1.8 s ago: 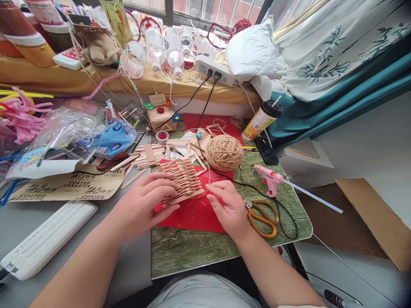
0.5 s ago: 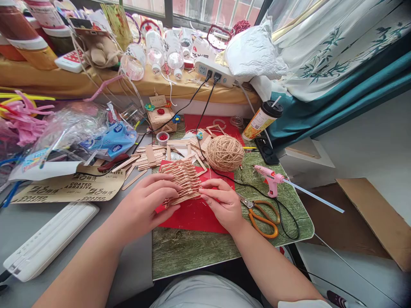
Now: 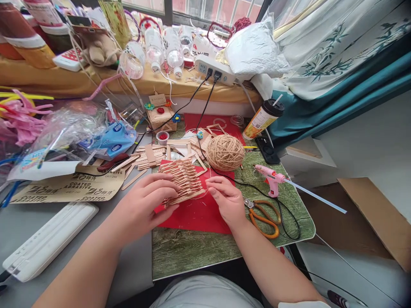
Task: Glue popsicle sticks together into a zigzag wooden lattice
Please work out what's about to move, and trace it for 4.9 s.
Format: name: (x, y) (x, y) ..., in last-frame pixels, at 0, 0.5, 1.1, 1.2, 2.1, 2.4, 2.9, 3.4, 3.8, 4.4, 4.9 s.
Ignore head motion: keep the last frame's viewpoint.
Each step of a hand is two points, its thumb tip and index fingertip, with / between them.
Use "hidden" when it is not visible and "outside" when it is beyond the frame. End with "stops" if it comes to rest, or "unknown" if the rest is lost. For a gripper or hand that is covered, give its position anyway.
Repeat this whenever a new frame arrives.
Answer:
twine-woven popsicle stick piece: (182, 181) (182, 181) (182, 179) (182, 179) (183, 179) (182, 178) (182, 178) (181, 177) (187, 176) (189, 178) (199, 187)
left hand: (173, 204)/(176, 199) (173, 203)/(176, 197) (173, 202)/(177, 196) (173, 202)/(176, 196) (170, 199)/(174, 195) (170, 199)/(173, 194) (168, 198)/(172, 194) (170, 198)/(175, 192) (195, 205)/(212, 199) (206, 200)/(207, 198) (200, 190)/(198, 194)
right hand: (210, 188)/(207, 184) (227, 176)/(218, 174) (228, 177)/(221, 186) (225, 178)/(216, 179) (228, 175)/(220, 172) (224, 178)/(220, 168) (225, 180)/(220, 184) (219, 182)/(212, 185) (219, 185)/(213, 192) (227, 178)/(220, 188) (223, 188)/(214, 184)

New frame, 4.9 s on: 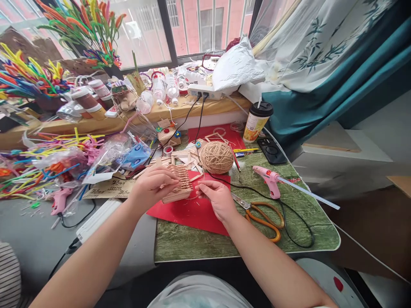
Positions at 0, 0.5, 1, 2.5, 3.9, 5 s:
twine-woven popsicle stick piece: (177, 182) (178, 180) (174, 174) (171, 177) (174, 176) (168, 176)
left hand: (177, 185)/(176, 187) (184, 197)/(191, 163) (172, 190)/(172, 161) (173, 197)/(159, 169) (172, 194)/(161, 169) (168, 194)/(168, 188)
right hand: (199, 184)/(199, 183) (201, 182)/(196, 184) (205, 181)/(205, 185) (197, 186)/(202, 190) (200, 193)/(200, 175) (187, 197)/(176, 186)

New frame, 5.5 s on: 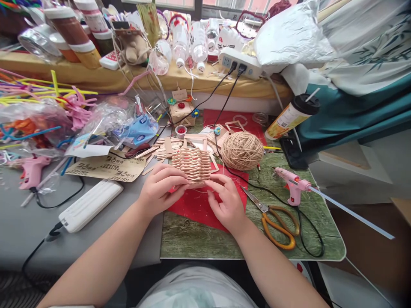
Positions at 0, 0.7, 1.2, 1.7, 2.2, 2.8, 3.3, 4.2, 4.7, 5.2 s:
twine-woven popsicle stick piece: (191, 166) (193, 166) (194, 167) (194, 168) (191, 167) (189, 167) (187, 169) (182, 168) stops
pink hot glue gun: (293, 184) (293, 184) (293, 184) (293, 184) (293, 184) (293, 184) (295, 183) (204, 211) stops
left hand: (185, 186)/(188, 183) (187, 183)/(188, 184) (187, 182)/(187, 183) (189, 178)/(194, 174) (188, 178)/(195, 159) (185, 178)/(190, 159) (183, 180)/(185, 159) stops
right hand: (212, 192)/(204, 181) (211, 189)/(208, 180) (207, 184)/(204, 187) (207, 182)/(203, 184) (205, 178)/(201, 180) (310, 223)/(318, 225) (284, 189)/(288, 185) (201, 215)/(198, 215) (200, 212)/(195, 213) (201, 211)/(199, 216)

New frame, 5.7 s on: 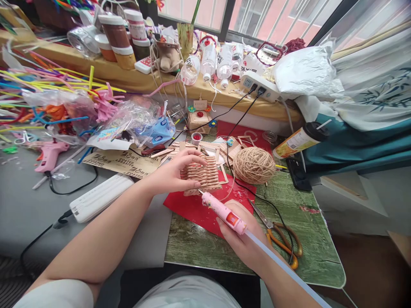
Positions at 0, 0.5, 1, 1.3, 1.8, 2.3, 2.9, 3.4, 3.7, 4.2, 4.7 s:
pink hot glue gun: (225, 215) (230, 214) (235, 214) (238, 214) (242, 214) (244, 214) (256, 216) (278, 208) (288, 205) (302, 200) (302, 200)
right hand: (221, 217)/(222, 225) (224, 218)/(225, 225) (229, 217)/(232, 226) (230, 217)/(232, 224) (235, 215)/(240, 227) (235, 216)/(236, 223) (244, 217)/(239, 212) unknown

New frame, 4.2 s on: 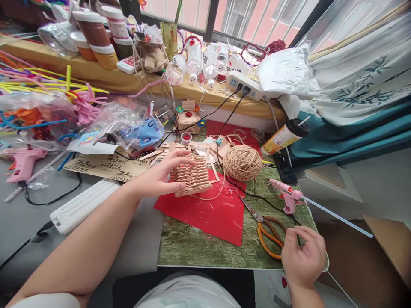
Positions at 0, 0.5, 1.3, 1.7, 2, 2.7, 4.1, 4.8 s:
right hand: (288, 229)/(291, 229) (202, 205)/(194, 194) (199, 200)/(192, 187) (204, 199)/(200, 189) (204, 196)/(199, 188) (244, 184)/(242, 188) (205, 203)/(204, 201) (198, 210)/(195, 201)

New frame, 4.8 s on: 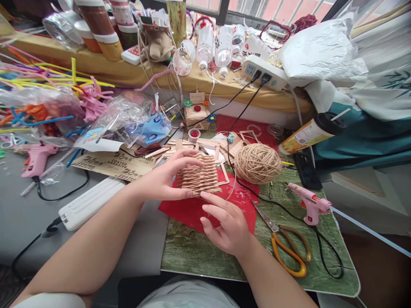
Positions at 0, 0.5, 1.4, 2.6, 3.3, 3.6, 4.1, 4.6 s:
strand of jute twine: (232, 192) (232, 192) (232, 192) (232, 192) (232, 192) (232, 192) (232, 192) (240, 180)
right hand: (205, 218)/(201, 209) (200, 219)/(194, 209) (224, 208)/(220, 203) (202, 214)/(188, 198) (204, 211)/(194, 193) (210, 210)/(201, 192) (220, 204)/(217, 193) (213, 197)/(206, 192)

